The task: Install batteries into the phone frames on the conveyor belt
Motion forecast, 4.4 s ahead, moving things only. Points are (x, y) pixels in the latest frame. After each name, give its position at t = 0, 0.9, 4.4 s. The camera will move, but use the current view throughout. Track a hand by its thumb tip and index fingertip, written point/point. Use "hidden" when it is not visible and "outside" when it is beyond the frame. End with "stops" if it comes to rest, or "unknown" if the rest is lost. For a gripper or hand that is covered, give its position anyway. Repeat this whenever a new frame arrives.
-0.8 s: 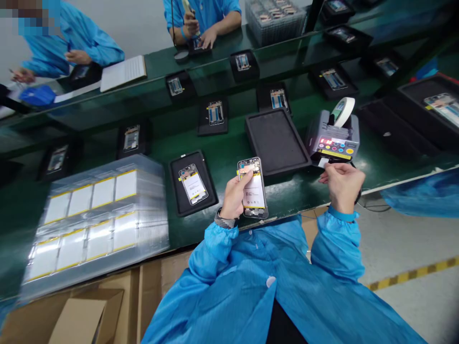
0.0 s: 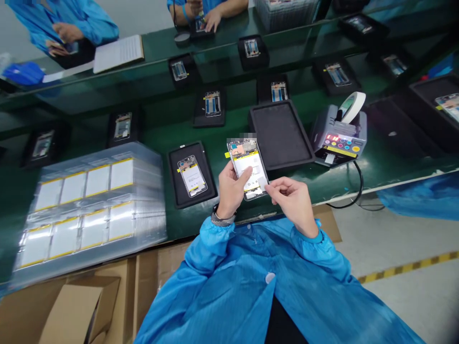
phone frame with white battery: (248, 168) (249, 168) (116, 126)
black tray with phone frame: (211, 106) (211, 106) (167, 115)
left hand: (256, 167)/(247, 159) (256, 166)/(248, 157) (35, 214)/(41, 207)
right hand: (263, 185)/(268, 191) (261, 182)/(267, 176) (166, 119)/(170, 122)

